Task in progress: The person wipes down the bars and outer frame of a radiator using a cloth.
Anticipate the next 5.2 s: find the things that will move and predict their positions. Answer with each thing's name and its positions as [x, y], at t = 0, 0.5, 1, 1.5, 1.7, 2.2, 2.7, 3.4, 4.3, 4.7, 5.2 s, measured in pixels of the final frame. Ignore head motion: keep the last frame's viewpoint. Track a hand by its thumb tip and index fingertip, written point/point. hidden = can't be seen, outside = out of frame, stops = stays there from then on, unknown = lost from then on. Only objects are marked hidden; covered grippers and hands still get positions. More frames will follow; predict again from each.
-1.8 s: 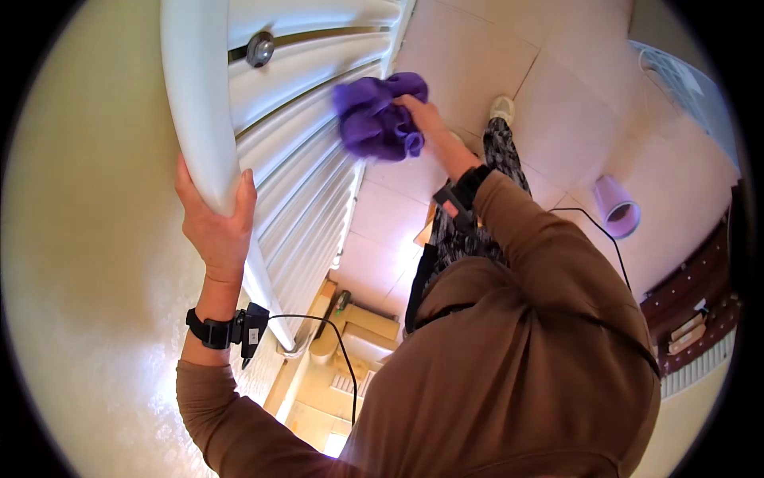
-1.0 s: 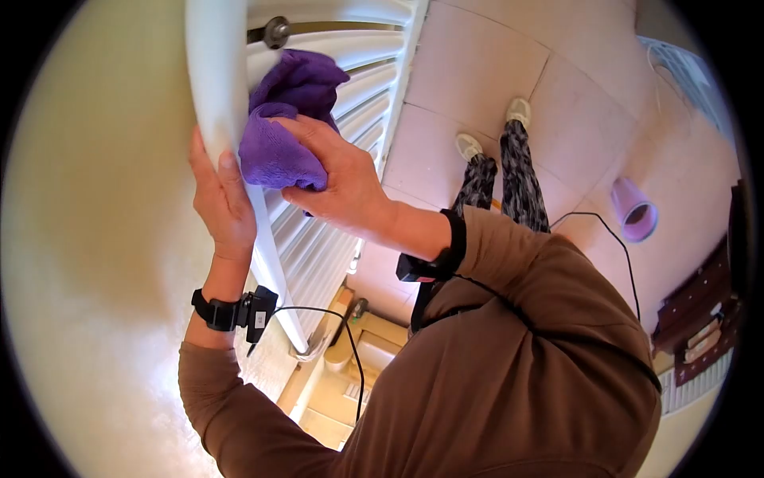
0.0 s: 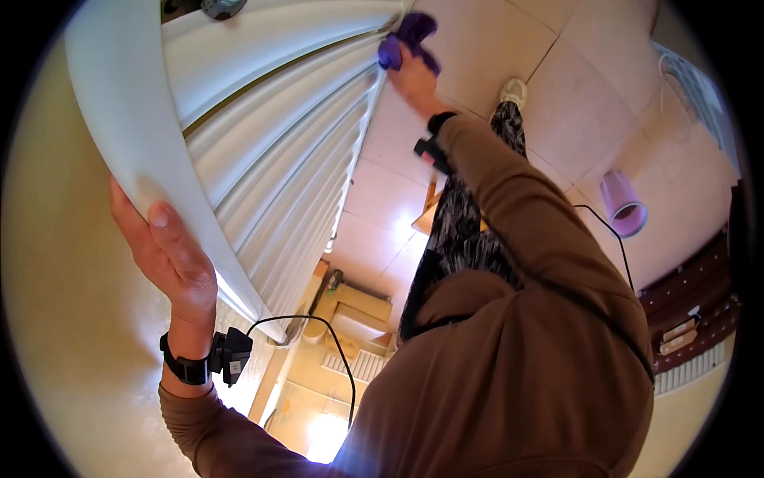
purple cloth: [408, 41] [380, 101] [279, 196] [376, 88] [385, 86] [340, 224] [395, 235] [413, 288] [373, 282] [366, 210] [337, 228]
left hand: [146, 209]/[130, 161] [150, 202]/[139, 154] [155, 200]/[124, 153] [149, 208]/[137, 167] [151, 205]/[133, 163] [157, 212]/[120, 170] [130, 267]/[91, 219] [422, 290]/[394, 267] [387, 315]/[376, 302] [497, 299]/[499, 292] [549, 286]/[553, 276]
right hand: [391, 69]/[401, 43] [380, 100]/[383, 86] [274, 264]/[245, 211] [374, 94]/[388, 87] [388, 95]/[411, 80] [354, 229]/[339, 200] [406, 256]/[406, 216] [393, 311]/[394, 279] [359, 259]/[371, 256] [351, 214]/[354, 203] [336, 227]/[327, 220]

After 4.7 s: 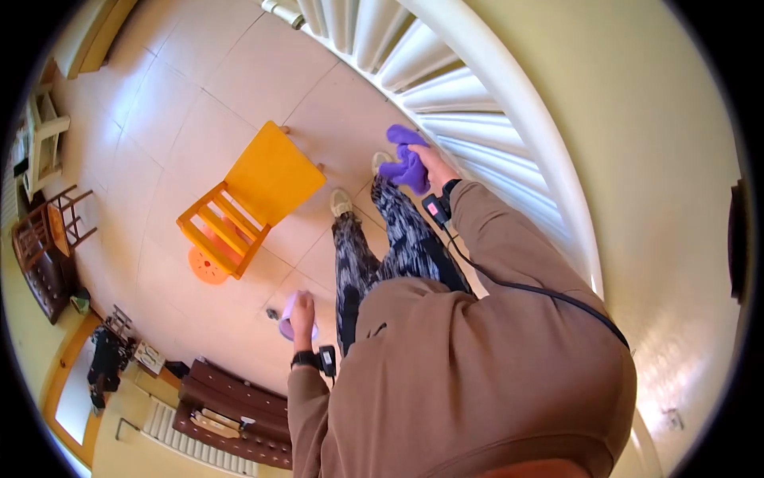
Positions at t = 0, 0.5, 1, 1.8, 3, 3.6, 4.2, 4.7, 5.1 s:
purple cloth: [405, 161] [384, 110] [423, 100] outside [298, 48] [323, 65] [318, 6] [344, 44] [356, 89]
left hand: [309, 296]/[306, 292] [330, 326]/[331, 323] [288, 290]/[291, 283] [299, 302]/[303, 296] [346, 327]/[352, 323] [333, 321]/[338, 315] [305, 305]/[306, 299] [307, 314]/[307, 307] [327, 326]/[329, 319]
right hand: [408, 147]/[407, 144] [396, 120]/[402, 106] [474, 98]/[432, 76] outside [304, 49]/[306, 48] [325, 62]/[327, 61] outside [367, 44]/[358, 39] [372, 99]/[363, 91]

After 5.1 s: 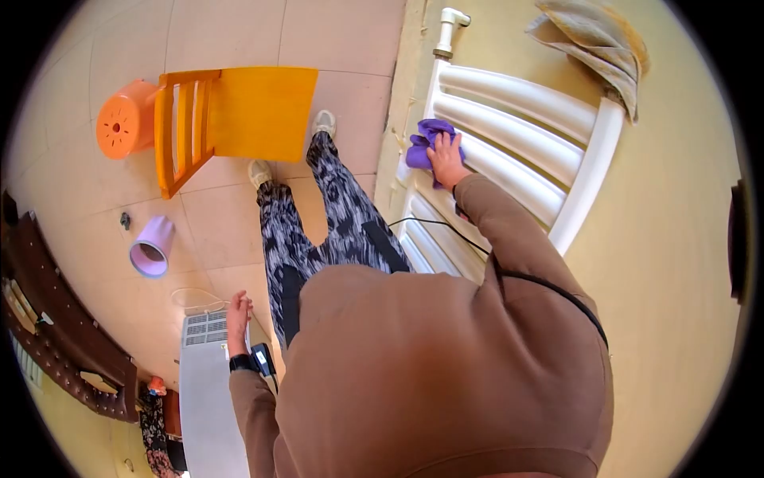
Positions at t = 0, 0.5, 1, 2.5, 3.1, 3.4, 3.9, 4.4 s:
purple cloth: [430, 143] [429, 137] [512, 175] [401, 136] [460, 160] [493, 194] [458, 197] [413, 168]
left hand: [244, 300]/[244, 291] [238, 292]/[239, 284] [213, 263]/[213, 253] [258, 305]/[258, 299] [237, 286]/[236, 277] [227, 287]/[226, 279] [235, 285]/[234, 277] [247, 305]/[246, 298]
right hand: [435, 163]/[432, 149] [441, 155]/[438, 136] [525, 196]/[521, 177] [409, 149]/[408, 141] [472, 180]/[468, 162] [509, 214]/[505, 197] [471, 212]/[466, 200] [422, 180]/[421, 172]

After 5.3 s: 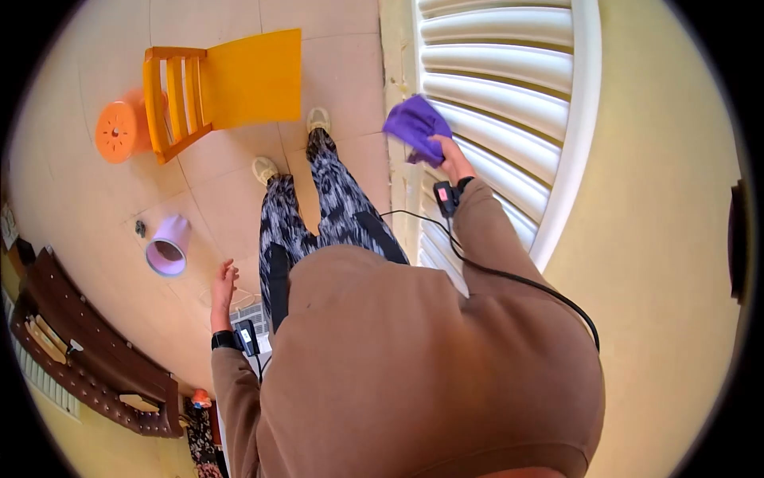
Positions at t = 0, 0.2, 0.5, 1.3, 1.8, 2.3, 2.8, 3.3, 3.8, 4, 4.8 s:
purple cloth: [417, 127] [439, 116] [484, 140] [466, 192] [503, 199] [505, 209] [455, 163] [432, 142] [410, 124] [418, 144] [397, 187]
left hand: [232, 268]/[232, 260] [228, 262]/[228, 253] [222, 256]/[223, 247] [200, 237]/[202, 227] [220, 213]/[220, 206] [580, 189]/[600, 190] [583, 174]/[609, 181] [593, 181]/[613, 196] [581, 185]/[604, 193] [584, 292]/[594, 282] [556, 470]/[564, 465]
right hand: [427, 140]/[423, 138] [442, 130]/[439, 121] [500, 151]/[496, 140] [475, 197]/[477, 188] [522, 211]/[518, 199] [520, 218]/[520, 198] [464, 164]/[457, 150] [436, 141]/[427, 132] [424, 146]/[414, 142] [421, 151]/[413, 148] [409, 190]/[404, 182]

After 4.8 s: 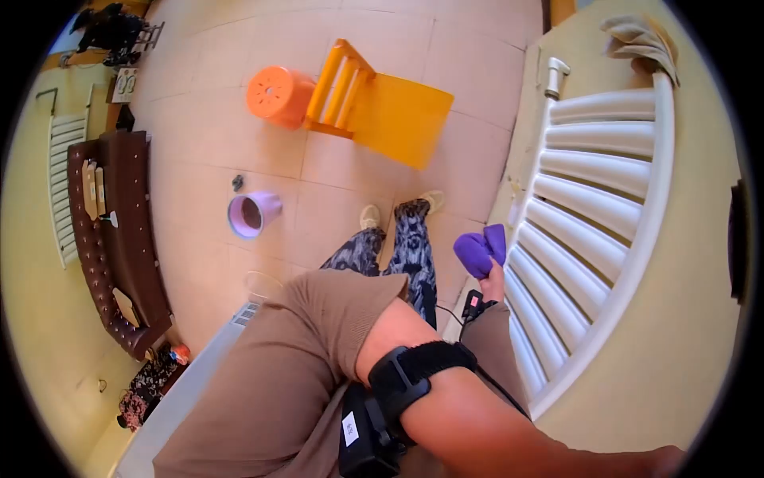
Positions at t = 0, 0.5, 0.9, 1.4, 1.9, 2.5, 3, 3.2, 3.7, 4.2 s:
purple cloth: [480, 251] [459, 264] [486, 261] [504, 259] [488, 296] [483, 282] [481, 332] [486, 324] [478, 294] [477, 317]
left hand: outside outside outside [265, 250]/[271, 234] [301, 271]/[306, 264] [327, 256]/[330, 252] [345, 264]/[347, 256] [331, 266]/[333, 260] [298, 321]/[297, 319] [300, 304]/[298, 301]
right hand: [489, 256]/[487, 250] [473, 265]/[472, 259] [490, 263]/[498, 255] [504, 272]/[507, 262] [498, 309]/[499, 302] [494, 294]/[493, 285] [496, 349]/[494, 336] [495, 343]/[495, 332] [485, 308]/[485, 299] [480, 334]/[480, 329]

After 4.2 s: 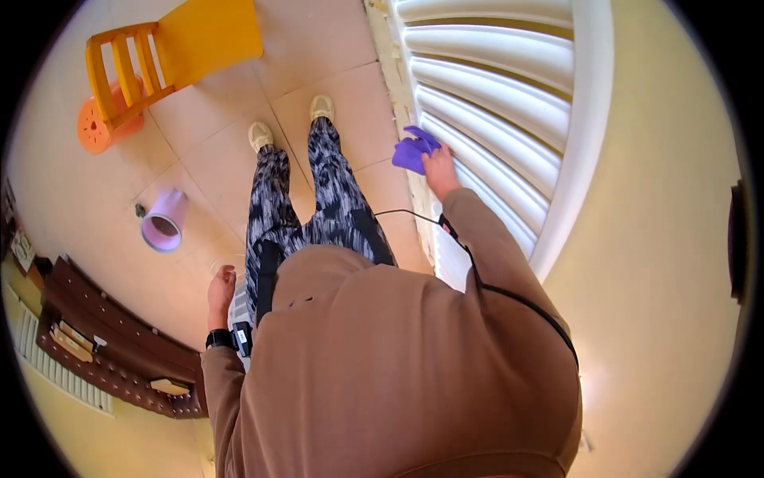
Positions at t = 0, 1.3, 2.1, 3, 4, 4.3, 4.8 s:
purple cloth: [414, 151] [424, 169] [425, 149] [495, 225] [439, 172] [469, 214] [478, 237]
left hand: [232, 273]/[231, 270] [218, 246]/[216, 241] [214, 244]/[213, 239] [188, 184]/[189, 176] [310, 212]/[311, 195] [527, 270]/[540, 268] [520, 295]/[534, 290]
right hand: [430, 167]/[427, 161] [433, 166]/[427, 157] [425, 150]/[425, 141] [515, 250]/[513, 233] [454, 177]/[449, 168] [480, 232]/[478, 220] [487, 247]/[485, 235]

